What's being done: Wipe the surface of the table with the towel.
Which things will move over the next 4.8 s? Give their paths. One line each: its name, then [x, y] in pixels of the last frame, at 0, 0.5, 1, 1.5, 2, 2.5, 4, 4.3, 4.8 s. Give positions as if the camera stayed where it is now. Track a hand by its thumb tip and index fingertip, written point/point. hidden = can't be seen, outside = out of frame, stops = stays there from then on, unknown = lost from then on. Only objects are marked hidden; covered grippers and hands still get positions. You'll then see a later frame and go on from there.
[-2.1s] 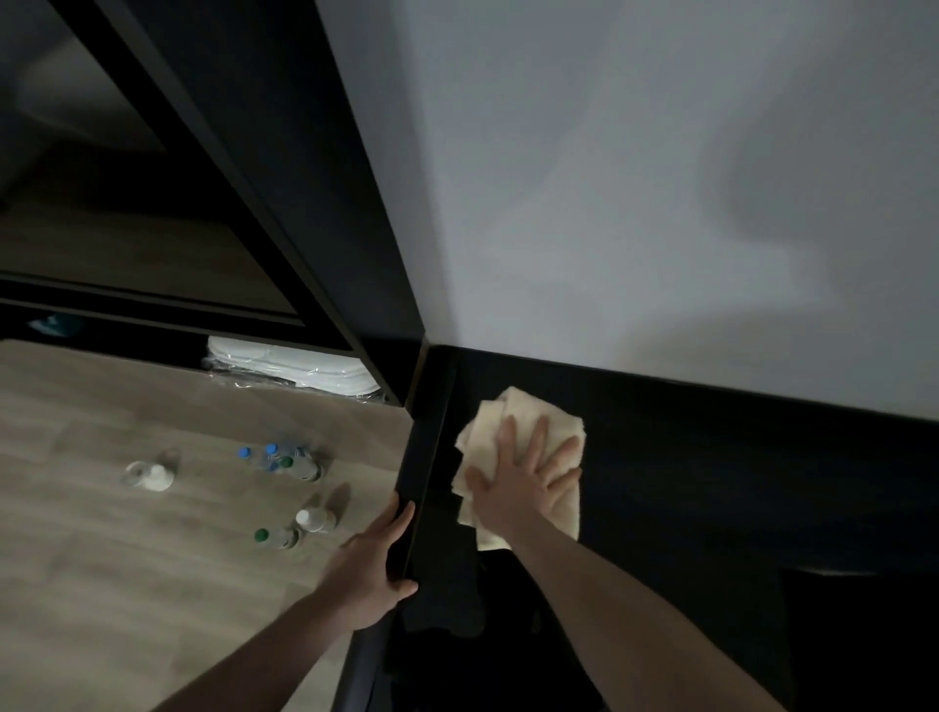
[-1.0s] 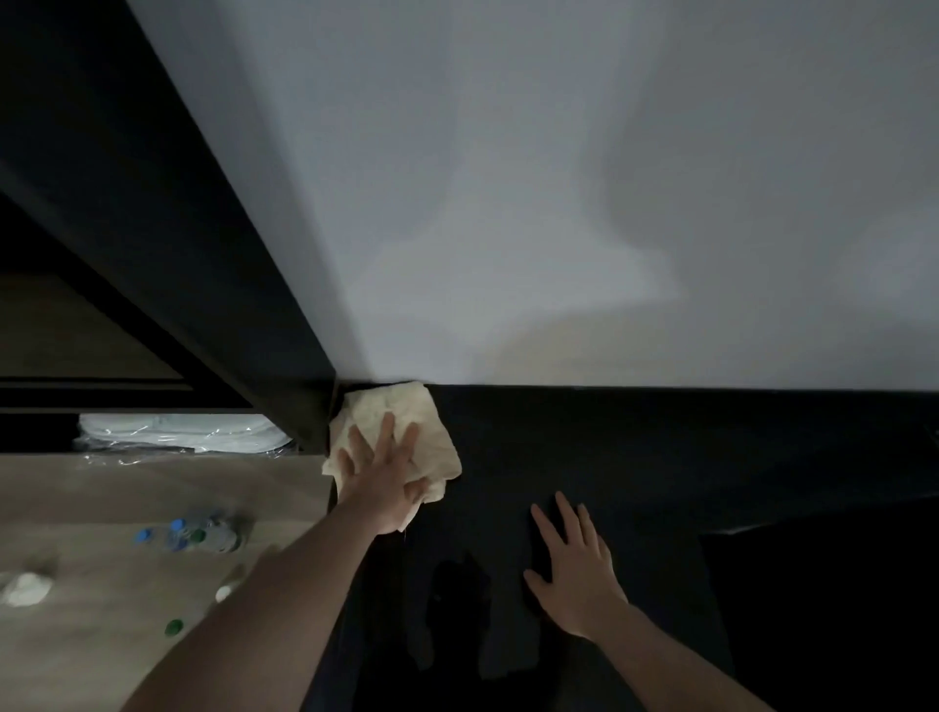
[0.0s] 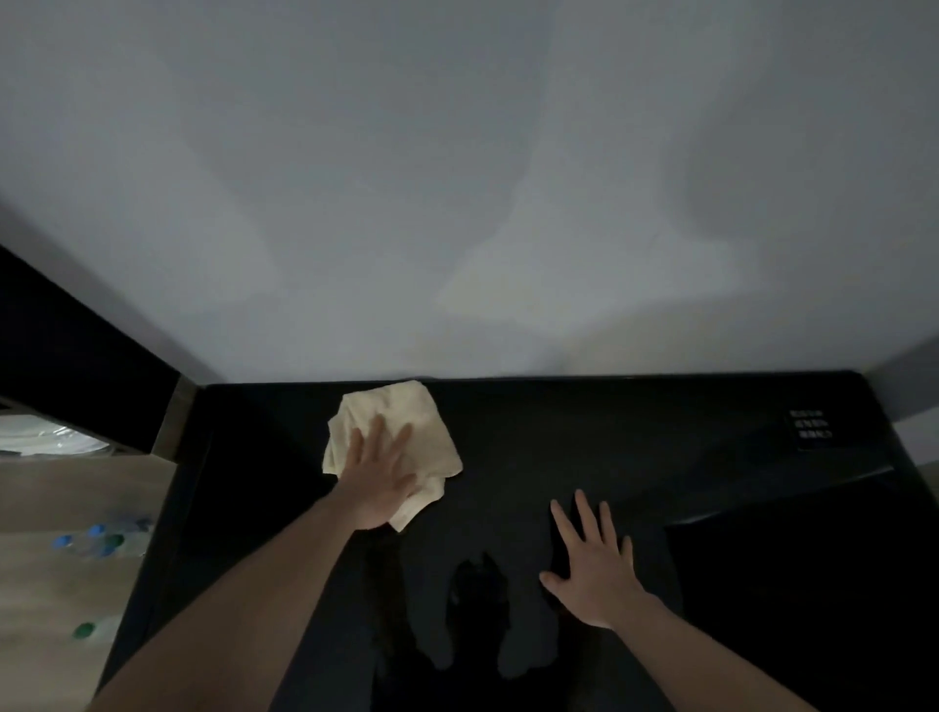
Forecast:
cream towel: [392, 448] [399, 447] [507, 451] [606, 451] [734, 443] [873, 442] [832, 416] [803, 421] [800, 415]
left hand: [417, 466]/[401, 423] [430, 468]/[421, 422] [548, 473]/[529, 429] [651, 484]/[636, 434] [790, 472]/[765, 427] [929, 483]/[912, 433] [716, 539]/[659, 445] [711, 542]/[656, 446] [690, 529]/[642, 445]
right hand: [539, 570]/[554, 497] [571, 554]/[577, 495] [702, 535]/[702, 474] [780, 522]/[790, 469] [907, 517]/[910, 467] outside [784, 402]/[792, 376] [762, 418]/[767, 382] [754, 408]/[762, 376]

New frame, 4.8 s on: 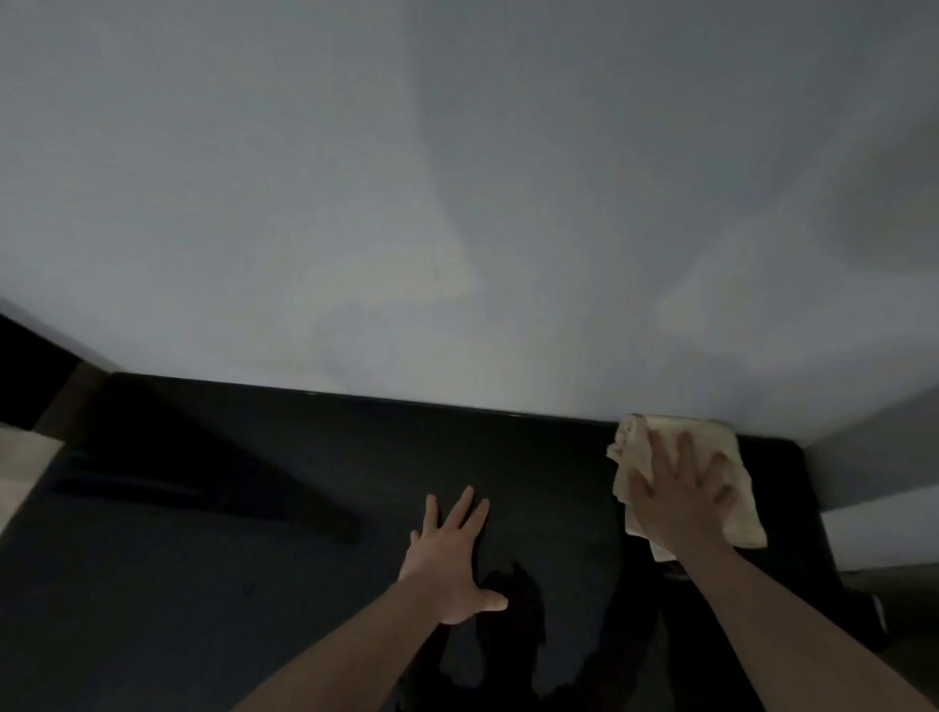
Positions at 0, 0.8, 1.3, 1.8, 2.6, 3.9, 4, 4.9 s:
cream towel: [685, 484] [479, 464] [376, 450] [353, 442] [123, 419] outside outside outside
left hand: [502, 598]/[484, 493] [108, 561]/[107, 458] [99, 567]/[105, 461] [97, 562]/[105, 457] outside outside/[8, 521] outside outside
right hand: [634, 468]/[656, 432] [434, 446]/[465, 414] [343, 451]/[399, 406] [307, 434]/[348, 413] [89, 425]/[118, 381] [17, 684]/[71, 604] outside/[60, 640] outside

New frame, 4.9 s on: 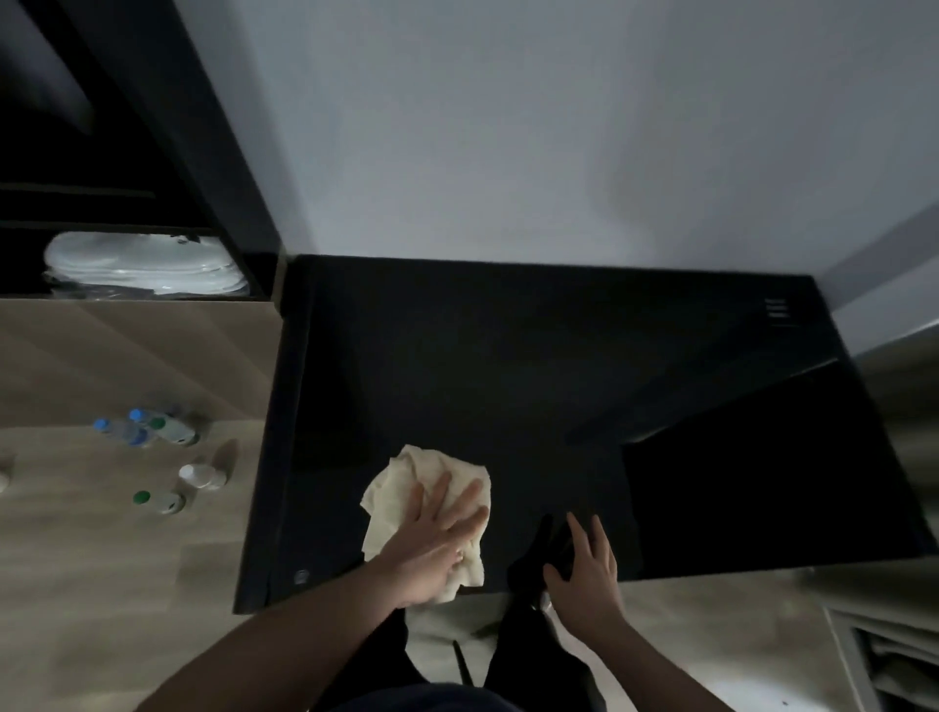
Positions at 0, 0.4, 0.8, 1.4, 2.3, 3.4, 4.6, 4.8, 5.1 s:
cream towel: [427, 518] [584, 512] [588, 503] [720, 513] [900, 474] [815, 312] [825, 500] [821, 491] [812, 477]
left hand: [454, 548]/[482, 501] [607, 544]/[618, 493] [504, 508]/[504, 460] [625, 461]/[628, 418] [756, 446]/[731, 388] [745, 446]/[729, 367] [635, 500]/[642, 426] stops
right hand: [546, 566]/[569, 511] [678, 574]/[697, 519] [541, 523]/[559, 458] [704, 511]/[728, 477] [881, 466]/[900, 438] [811, 302]/[822, 285] [791, 490]/[812, 465] [788, 480]/[797, 463] [769, 458]/[799, 443]

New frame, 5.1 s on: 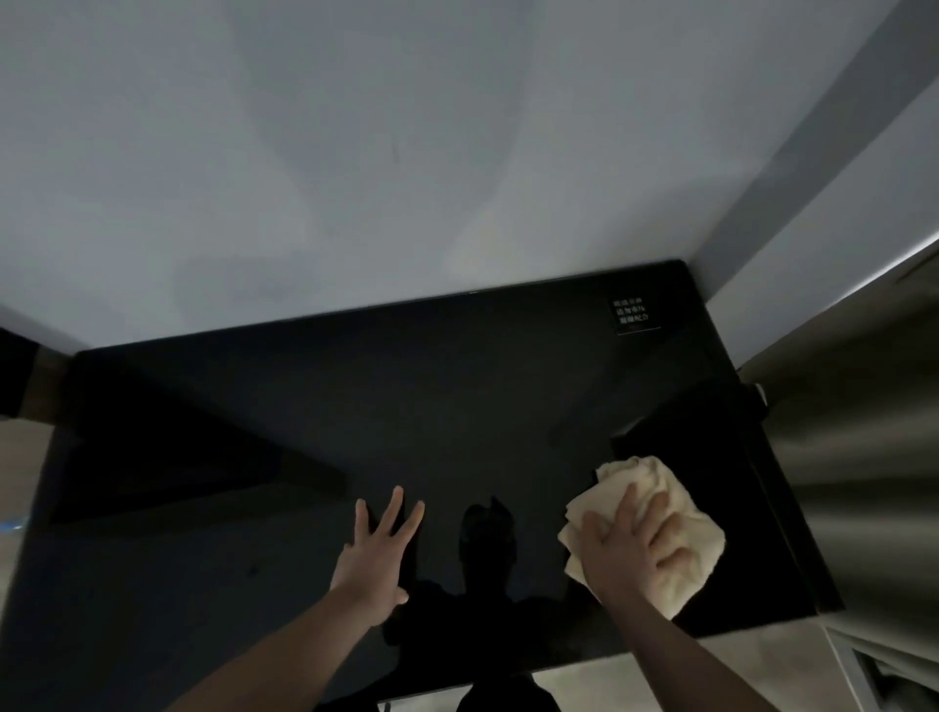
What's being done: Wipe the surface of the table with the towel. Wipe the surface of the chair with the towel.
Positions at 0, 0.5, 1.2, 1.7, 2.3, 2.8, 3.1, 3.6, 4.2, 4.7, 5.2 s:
cream towel: [643, 534] [396, 605] [293, 630] outside outside outside outside outside outside outside outside
left hand: [403, 591]/[419, 496] [234, 605]/[262, 530] [91, 699]/[105, 580] [66, 706]/[105, 588] outside outside outside outside outside outside outside
right hand: [591, 515]/[635, 488] [346, 593]/[393, 548] [242, 619]/[292, 573] outside/[152, 667] outside outside outside outside outside outside outside

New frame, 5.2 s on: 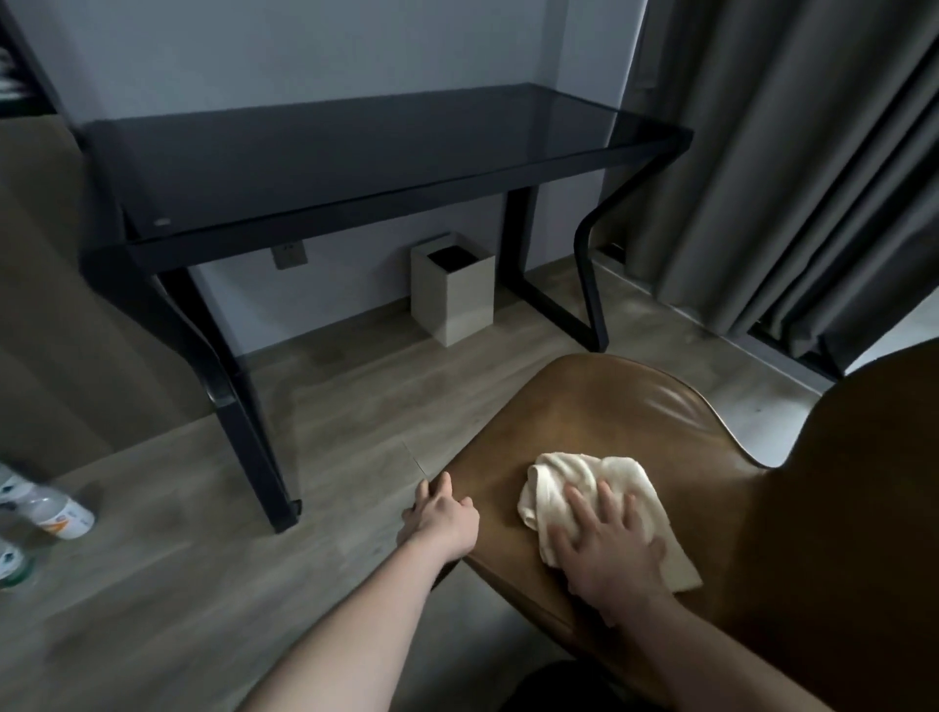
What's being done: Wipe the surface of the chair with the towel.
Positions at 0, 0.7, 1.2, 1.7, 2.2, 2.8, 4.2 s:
cream towel: [606, 520] [659, 464] [603, 529] [569, 421] [579, 536] [507, 474] [541, 484]
left hand: [462, 494]/[442, 469] [461, 492]/[444, 467] [461, 494]/[443, 471] [463, 491]/[444, 467] [444, 496]/[439, 476] [434, 496]/[418, 485] [434, 501]/[423, 481]
right hand: [550, 516]/[563, 492] [616, 451]/[631, 433] [549, 532]/[561, 487] [521, 426]/[527, 395] [543, 553]/[538, 511] [464, 498]/[449, 460] [503, 498]/[502, 459]

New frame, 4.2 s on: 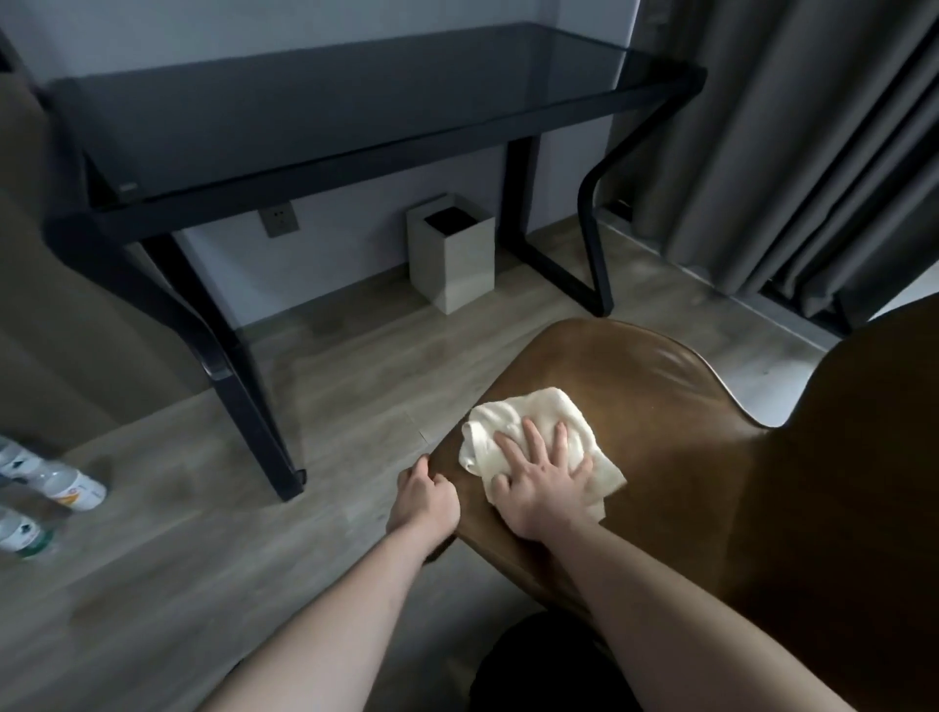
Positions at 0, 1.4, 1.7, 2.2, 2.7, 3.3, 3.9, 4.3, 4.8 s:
cream towel: [538, 454] [626, 483] [648, 503] [698, 415] [673, 462] [540, 364] [697, 420] [605, 398] [567, 429]
right hand: [500, 469]/[499, 428] [568, 489]/[593, 452] [589, 496]/[623, 459] [640, 389]/[685, 384] [620, 452]/[633, 429] [504, 383]/[495, 358] [643, 418]/[663, 396] [557, 402]/[561, 373] [522, 443]/[521, 411]

